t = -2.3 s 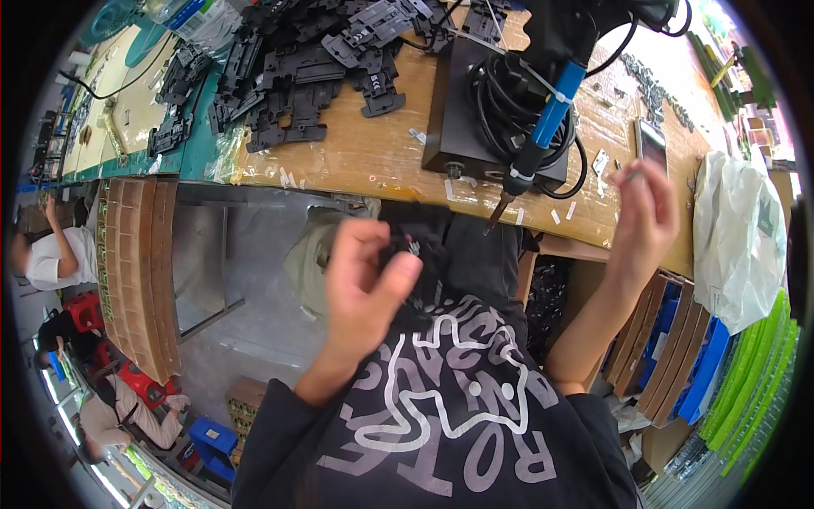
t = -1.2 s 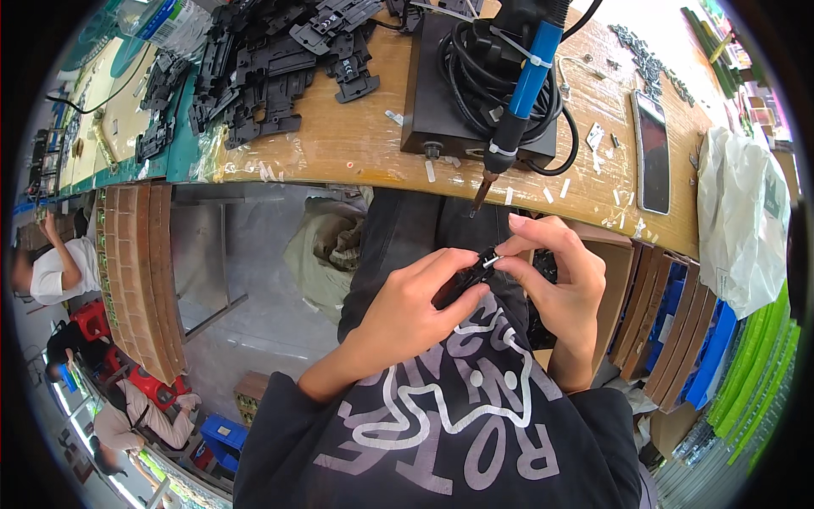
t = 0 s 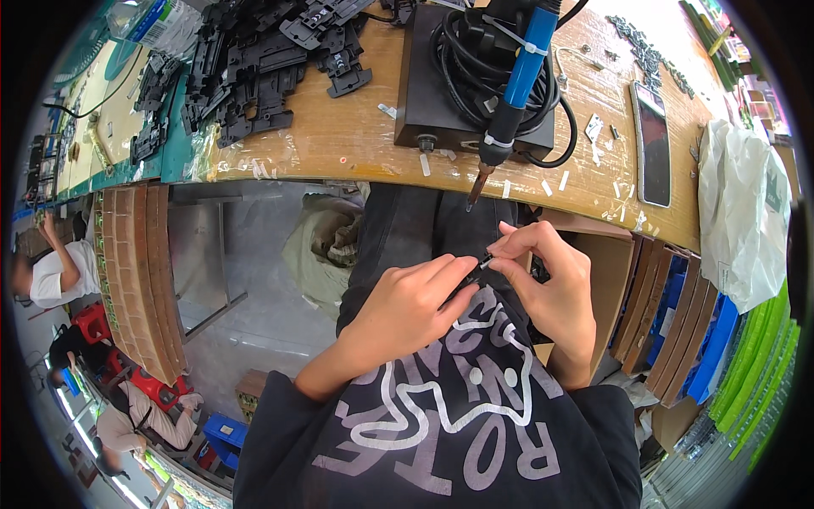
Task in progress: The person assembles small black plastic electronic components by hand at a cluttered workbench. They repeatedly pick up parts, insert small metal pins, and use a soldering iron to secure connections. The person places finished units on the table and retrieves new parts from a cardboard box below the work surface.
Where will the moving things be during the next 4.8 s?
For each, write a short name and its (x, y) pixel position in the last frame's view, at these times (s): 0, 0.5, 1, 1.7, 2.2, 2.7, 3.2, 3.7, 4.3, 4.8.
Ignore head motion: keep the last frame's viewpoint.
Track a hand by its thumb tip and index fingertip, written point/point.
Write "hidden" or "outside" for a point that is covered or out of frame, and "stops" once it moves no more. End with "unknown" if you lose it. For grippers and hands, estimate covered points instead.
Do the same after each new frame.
black plastic chassis plate: (463, 282) (469, 306) (451, 289) (455, 275) (452, 274) (450, 268) (452, 265) (453, 267) (477, 267) hidden
small metal contact clip: (486, 263) (505, 283) (471, 233) hidden hidden hidden hidden hidden hidden hidden
left hand: (470, 292)/(467, 266) (481, 299)/(482, 283) (460, 253)/(463, 243) (462, 236)/(461, 226) (454, 235)/(463, 223) (457, 229)/(457, 219) (459, 225)/(459, 215) (458, 228)/(459, 218) (448, 238)/(442, 225) (257, 138)/(246, 105)
right hand: (500, 260)/(511, 248) (514, 283)/(517, 271) (485, 248)/(482, 232) (473, 276)/(474, 257) (469, 273)/(474, 257) (467, 268)/(472, 251) (471, 264)/(473, 248) (470, 267)/(474, 249) (492, 277)/(495, 262) (571, 291)/(569, 293)

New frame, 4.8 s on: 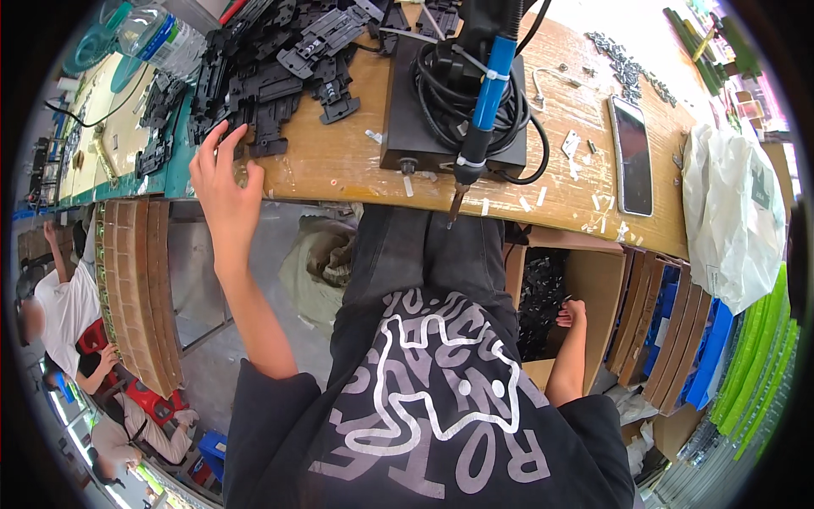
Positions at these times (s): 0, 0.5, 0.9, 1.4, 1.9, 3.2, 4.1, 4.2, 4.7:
black plastic chassis plate: hidden hidden (187, 153) (181, 154) (196, 223) (456, 292) (459, 309) (447, 332) (440, 319)
small metal contact clip: hidden hidden hidden hidden hidden (480, 282) (480, 290) (485, 303) (460, 258)
left hand: (254, 161)/(244, 129) (207, 150)/(202, 136) (165, 172)/(150, 173) (157, 174)/(141, 186) (145, 221)/(142, 203) (470, 306)/(468, 269) (477, 318)/(462, 262) (469, 309)/(466, 272) (446, 274)/(453, 262)
right hand: (564, 306)/(562, 309) (703, 210)/(711, 211) (635, 87)/(632, 78) (633, 83)/(635, 80) (631, 82)/(632, 77) (501, 284)/(505, 275) (495, 292)/(492, 281) (495, 301)/(490, 292) (470, 269)/(467, 252)

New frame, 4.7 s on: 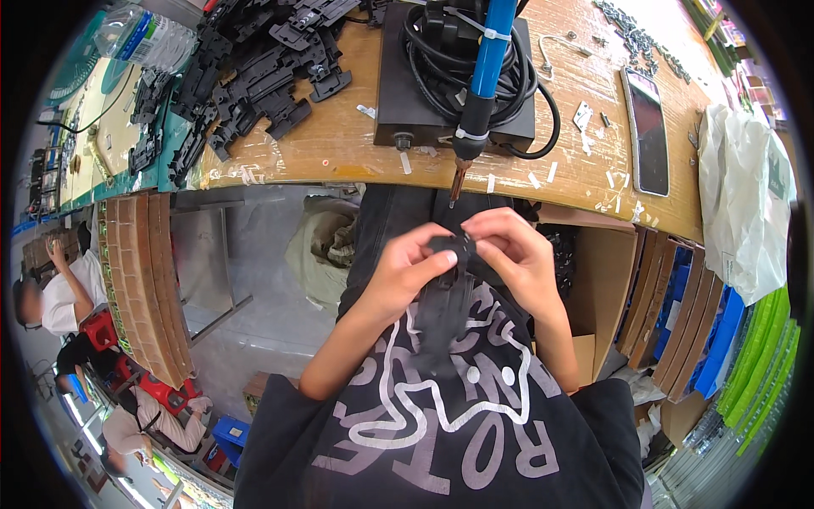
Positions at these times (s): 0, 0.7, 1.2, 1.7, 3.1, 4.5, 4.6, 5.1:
black plastic chassis plate: (444, 303) (445, 274) (445, 273) (444, 269) (440, 264) hidden hidden hidden
left hand: (450, 255)/(458, 243) (443, 226)/(441, 218) (444, 225)/(442, 218) (442, 219)/(440, 212) (439, 215)/(442, 199) (203, 141)/(191, 125) (203, 144)/(193, 125) (190, 153)/(183, 138)
right hand: (476, 250)/(472, 232) (465, 261)/(461, 240) (467, 261)/(463, 241) (464, 256)/(460, 236) (461, 250)/(460, 236) (665, 135)/(660, 119) (648, 61)/(647, 52) (634, 41)/(633, 34)

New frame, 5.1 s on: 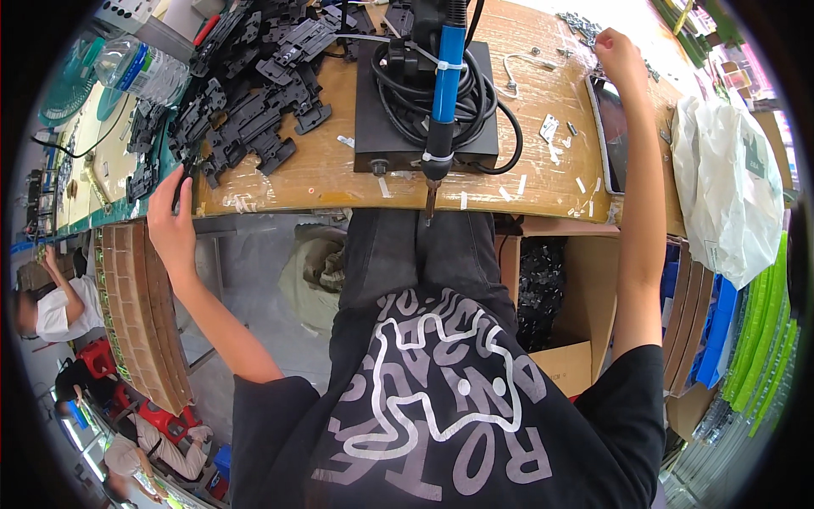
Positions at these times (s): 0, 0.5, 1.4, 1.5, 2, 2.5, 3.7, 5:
black plastic chassis plate: (186, 173) (182, 212) (428, 279) (428, 279) (426, 290) (427, 339) (423, 285) (421, 280)
small metal contact clip: hidden (607, 94) (475, 246) (474, 248) (473, 258) (469, 300) hidden hidden
left hand: (187, 182)/(179, 168) (162, 214)/(166, 207) (429, 295)/(422, 280) (427, 295)/(421, 281) (423, 304)/(420, 290) (444, 301)/(461, 300) (423, 255)/(424, 244) (422, 249)/(422, 238)
right hand: (601, 48)/(600, 41) (614, 102)/(621, 87) (485, 252)/(494, 212) (484, 250)/(494, 213) (480, 261)/(485, 233) (474, 297)/(473, 286) (444, 286)/(443, 271) (443, 277)/(442, 263)

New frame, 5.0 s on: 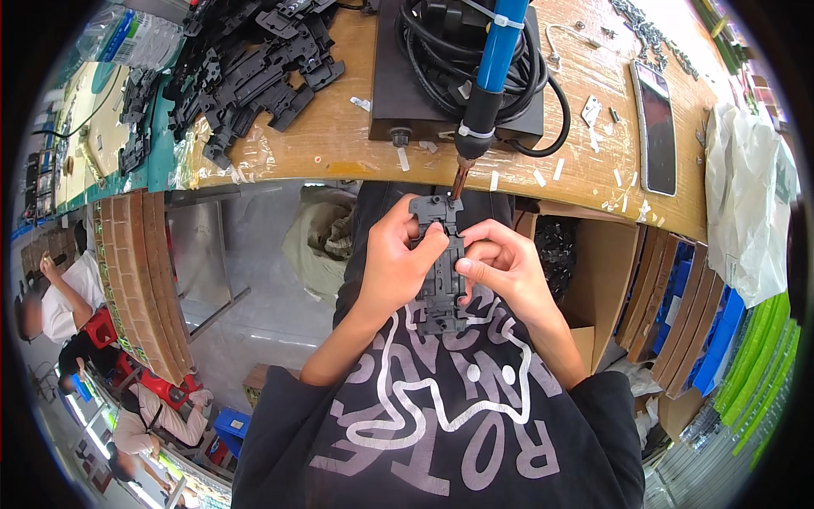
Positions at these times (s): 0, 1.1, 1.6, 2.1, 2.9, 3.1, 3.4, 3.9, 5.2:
black plastic chassis plate: (258, 74) (258, 74) (258, 74) (258, 74) (258, 74) (264, 66) (238, 86) (253, 209) (428, 273)
small metal contact clip: hidden hidden hidden hidden hidden hidden hidden (663, 58) (514, 247)
left hand: (441, 229)/(441, 216) (441, 227)/(441, 214) (443, 233)/(442, 223) (276, 182)/(267, 169) (239, 115)/(232, 90) (233, 111)/(230, 91) (183, 112)/(185, 94) (167, 181)/(181, 171) (350, 273)/(337, 256)
right hand: (463, 263)/(462, 246) (463, 261)/(461, 244) (464, 269)/(462, 252) (580, 248)/(581, 246) (697, 202)/(696, 193) (679, 102)/(678, 93) (644, 56)/(640, 46) (668, 66)/(667, 60) (518, 259)/(536, 250)

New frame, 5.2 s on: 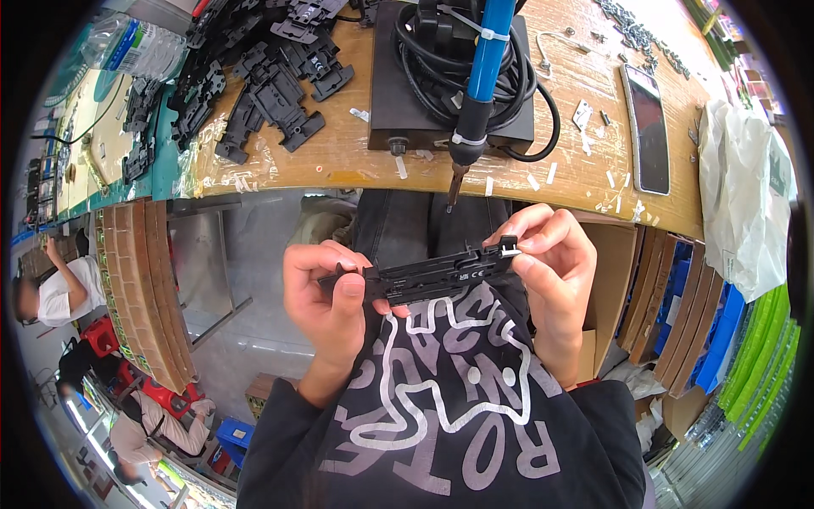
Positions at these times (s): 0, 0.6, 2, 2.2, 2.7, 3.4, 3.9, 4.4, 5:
left hand: (351, 276)/(339, 261) (348, 313)/(344, 274) (443, 247)/(439, 230) (445, 246)/(439, 230) (447, 244)/(441, 228) (447, 245)/(441, 230) (448, 241)/(442, 226) (446, 237)/(440, 222) (445, 233)/(441, 217)
right hand: (513, 261)/(530, 251) (511, 260)/(530, 252) (453, 284)/(457, 257) (452, 283)/(457, 257) (455, 280)/(459, 254) (454, 276)/(459, 253) (455, 273)/(460, 250) (454, 268)/(459, 248) (455, 264)/(460, 246)

